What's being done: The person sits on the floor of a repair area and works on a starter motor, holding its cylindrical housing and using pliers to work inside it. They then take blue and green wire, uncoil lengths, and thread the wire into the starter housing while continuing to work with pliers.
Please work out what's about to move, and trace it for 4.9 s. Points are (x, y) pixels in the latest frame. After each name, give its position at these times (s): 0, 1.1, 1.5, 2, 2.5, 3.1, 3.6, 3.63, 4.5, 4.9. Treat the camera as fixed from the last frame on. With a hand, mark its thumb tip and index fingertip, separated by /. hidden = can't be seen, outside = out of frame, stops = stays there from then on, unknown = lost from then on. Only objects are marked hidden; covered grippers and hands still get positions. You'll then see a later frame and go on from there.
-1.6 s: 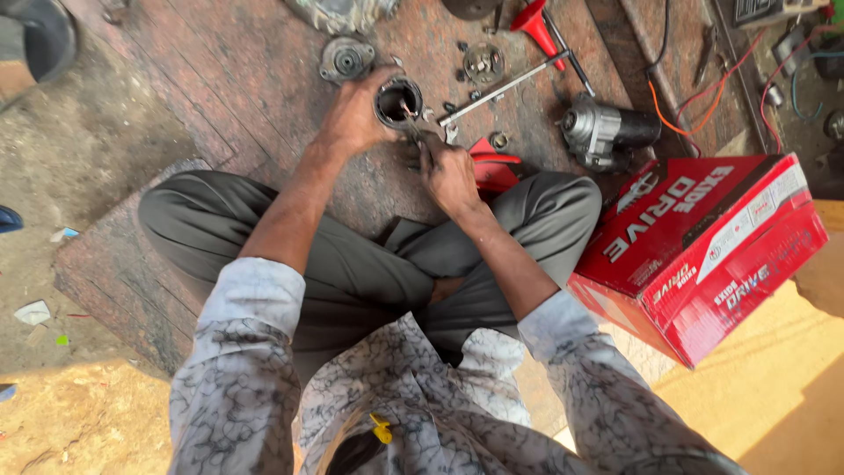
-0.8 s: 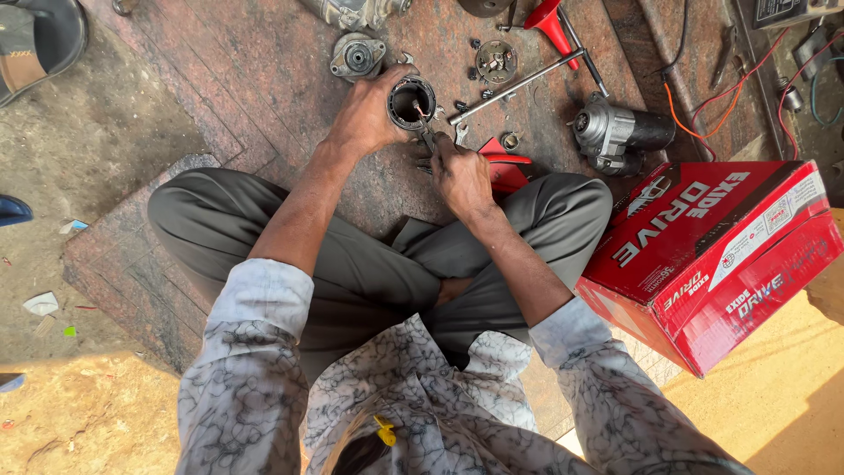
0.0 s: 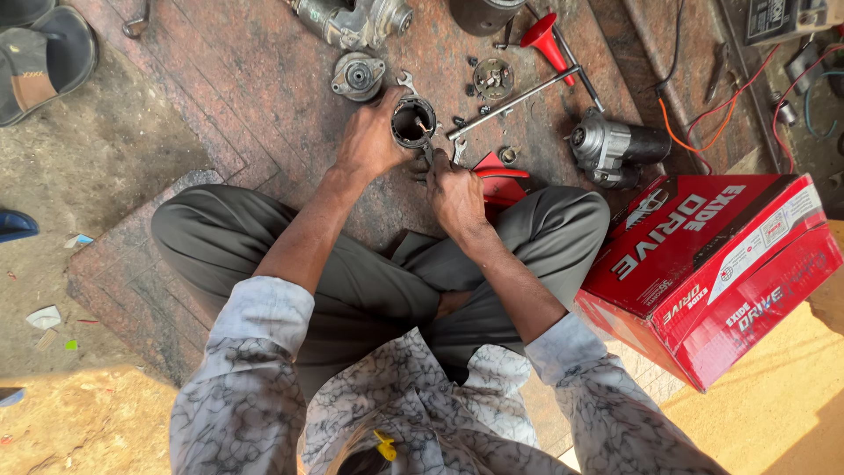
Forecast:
black cylindrical starter housing: (413, 123) (416, 128) (415, 133) (414, 139) (410, 135) (411, 138) (410, 134) (412, 135) (418, 141) (416, 142)
thin metal scraping tool: (429, 152) (431, 150) (430, 158) (430, 166) (425, 157) (441, 170) (430, 166) (432, 167) (433, 162) (437, 177)
left hand: (416, 150)/(404, 87) (416, 162)/(410, 95) (412, 163)/(412, 100) (410, 172)/(414, 110) (409, 162)/(408, 103) (413, 171)/(410, 104) (413, 166)/(410, 101) (413, 167)/(412, 102) (412, 174)/(421, 110) (416, 174)/(418, 107)
right hand: (432, 174)/(438, 155) (453, 188)/(446, 151) (452, 189)/(443, 151) (451, 197)/(443, 162) (443, 191)/(442, 158) (449, 189)/(449, 165) (441, 181)/(438, 166) (441, 181)/(438, 165) (438, 179)/(438, 165) (446, 188)/(454, 178)

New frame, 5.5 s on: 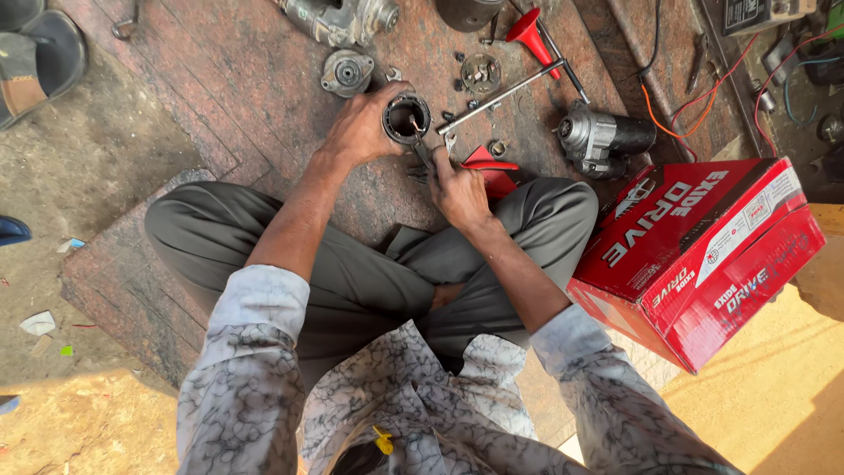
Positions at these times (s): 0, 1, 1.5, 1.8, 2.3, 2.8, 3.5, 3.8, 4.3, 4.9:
thin metal scraping tool: (426, 150) (422, 144) (427, 148) (420, 143) (421, 148) (422, 146) (426, 138) (422, 134) (419, 125) (424, 131)
left hand: (402, 151)/(406, 83) (400, 148)/(407, 87) (403, 152)/(409, 91) (404, 154)/(408, 85) (400, 151)/(404, 87) (399, 150)/(400, 85) (396, 142)/(397, 73) (398, 140)/(399, 68) (406, 134)/(404, 68) (405, 134)/(403, 64)
right hand: (431, 163)/(435, 151) (430, 164)/(436, 149) (436, 168)/(446, 156) (425, 160)/(433, 144) (424, 167)/(430, 150) (426, 170)/(435, 155) (430, 158)/(440, 150) (427, 154)/(435, 142) (423, 148)/(426, 134) (429, 146)/(436, 135)

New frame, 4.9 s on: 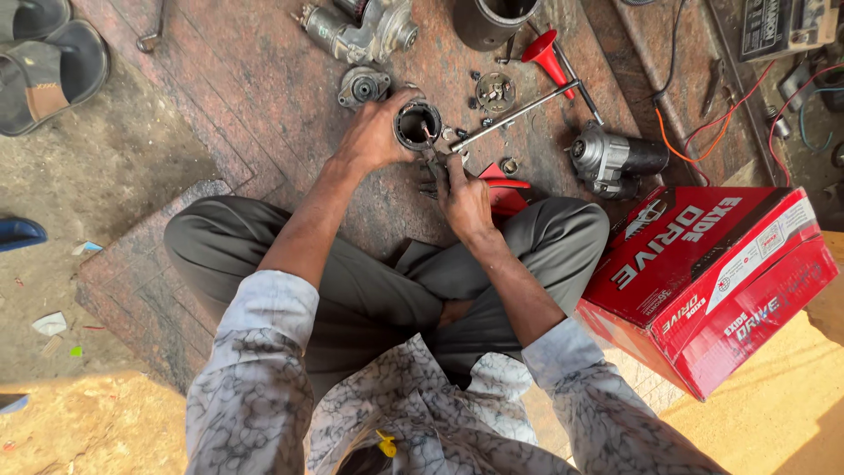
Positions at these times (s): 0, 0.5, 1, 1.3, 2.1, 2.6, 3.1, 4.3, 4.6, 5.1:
black cylindrical starter housing: (417, 125) (420, 123) (426, 126) (425, 125) (423, 128) (420, 124) (419, 123) (422, 126) (421, 125) (424, 149)
thin metal scraping tool: (435, 153) (436, 152) (440, 155) (441, 153) (437, 151) (435, 146) (434, 145) (440, 157) (465, 156) (512, 144)
left hand: (417, 155)/(417, 88) (413, 155)/(419, 89) (428, 151)/(426, 88) (422, 158)/(422, 94) (422, 160)/(428, 95) (417, 158)/(420, 89) (419, 158)/(420, 91) (424, 157)/(427, 94) (419, 162)/(420, 96) (407, 175)/(430, 134)
right hand: (440, 167)/(446, 157) (438, 164)/(446, 157) (440, 163)/(448, 156) (444, 163)/(451, 158) (445, 173)/(450, 160) (439, 163)/(444, 148) (440, 162)/(444, 147) (446, 179)/(453, 167) (469, 173)/(477, 162) (511, 158)/(520, 150)

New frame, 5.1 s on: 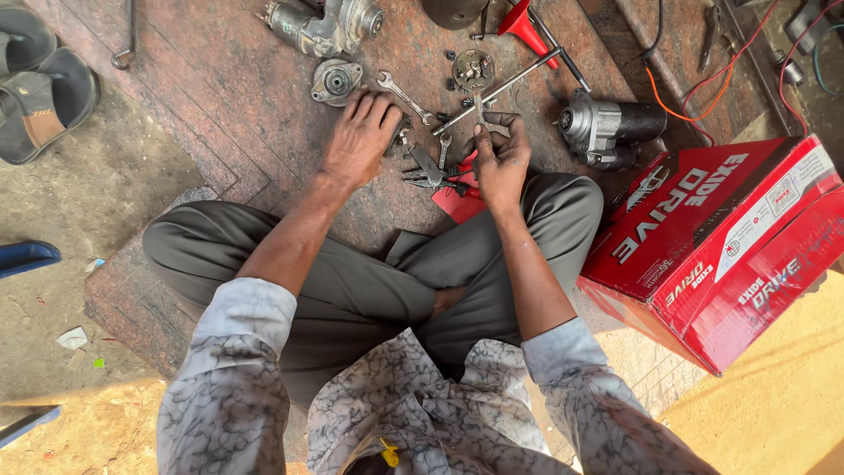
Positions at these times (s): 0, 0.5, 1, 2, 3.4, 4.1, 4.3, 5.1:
black cylindrical starter housing: (389, 129) (390, 151) (355, 223) (364, 155) (353, 130) (357, 124) (358, 123) (369, 129)
thin metal scraping tool: (479, 113) (472, 136) (466, 149) (436, 222) (366, 159) (376, 152) (376, 148) (408, 153)
left hand: (375, 160)/(392, 113) (395, 172)/(376, 127) (388, 229)/(357, 202) (376, 189)/(356, 123) (356, 163)/(350, 99) (362, 155)/(345, 96) (364, 153)/(342, 93) (373, 162)/(359, 89)
right hand: (478, 129)/(488, 120) (472, 155)/(480, 143) (462, 169)/(471, 151) (439, 222)/(439, 212) (373, 179)/(370, 154) (382, 173)/(381, 152) (384, 169)/(380, 151) (419, 178)/(423, 160)

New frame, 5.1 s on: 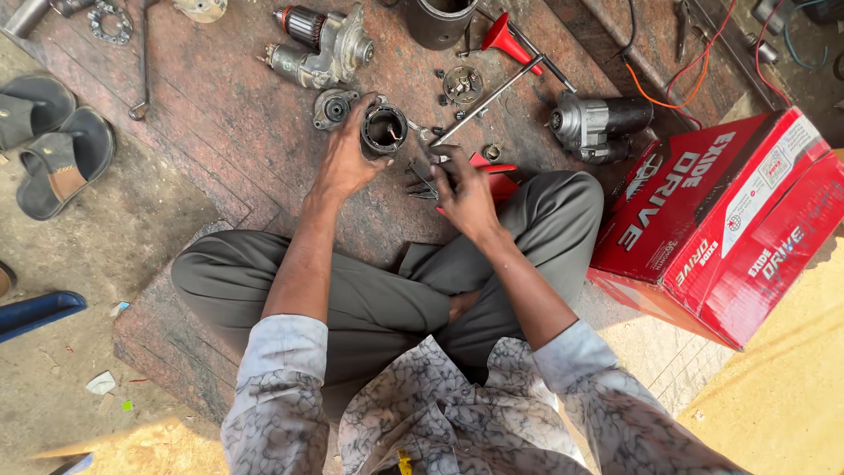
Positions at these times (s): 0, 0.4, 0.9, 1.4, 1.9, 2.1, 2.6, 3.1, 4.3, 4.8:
thin metal scraping tool: (423, 149) (405, 165) (434, 172) (428, 185) hidden hidden hidden hidden (480, 178) (457, 171)
red-handled pliers: (485, 175) (485, 175) (485, 175) (485, 175) (455, 185) (465, 164) (484, 137) (498, 146) (481, 162) (495, 132)
flat grey metal strip: (422, 175) (422, 175) (422, 175) (388, 194) (386, 171) stops
left hand: (390, 162)/(371, 93) (389, 172)/(371, 108) (381, 170)/(362, 101) (366, 176)/(363, 108) (369, 170)/(363, 104) (368, 165)/(365, 104) (377, 164)/(368, 100) (379, 157)/(373, 94) (395, 158)/(375, 89) (395, 157)/(379, 101)
right hand: (436, 172)/(438, 154) (414, 188)/(417, 173) (433, 188)/(432, 174) (429, 196)/(436, 176) (461, 202)/(446, 165) (464, 185)/(464, 150) (477, 150)/(482, 135) (496, 135)/(500, 123) (477, 154)/(475, 152) (405, 206)/(407, 186)

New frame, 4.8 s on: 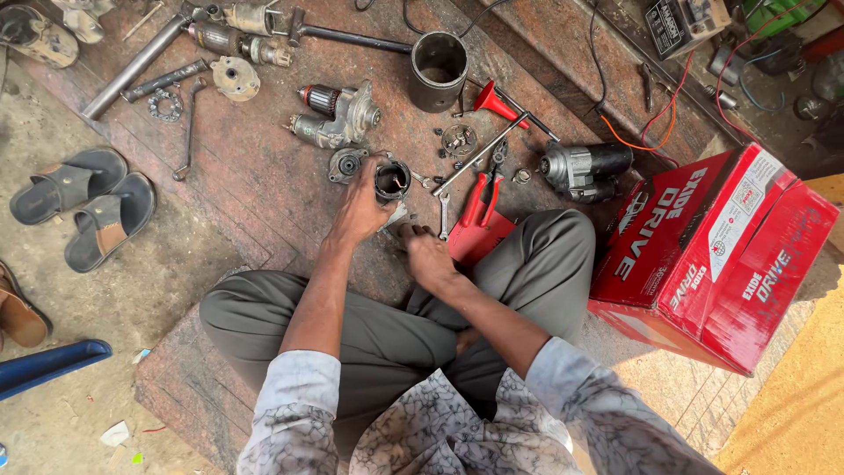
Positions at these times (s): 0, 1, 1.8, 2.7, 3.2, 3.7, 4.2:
black cylindrical starter housing: (392, 181) (386, 179) (386, 171) (383, 164) (386, 167) stops
thin metal scraping tool: (453, 216) (405, 201) (402, 189) (403, 188) (403, 189) stops
left hand: (397, 205)/(381, 158) (396, 206)/(369, 149) (397, 198)/(377, 144) (394, 191)/(378, 138) (392, 196)/(380, 141) (396, 198)/(384, 144) (394, 201)/(384, 147)
right hand: (407, 250)/(409, 231) (414, 214)/(419, 207) (407, 200)/(410, 190) (410, 205)/(414, 197) (407, 203)/(412, 196) (411, 203)/(416, 200) (410, 205)/(417, 201)

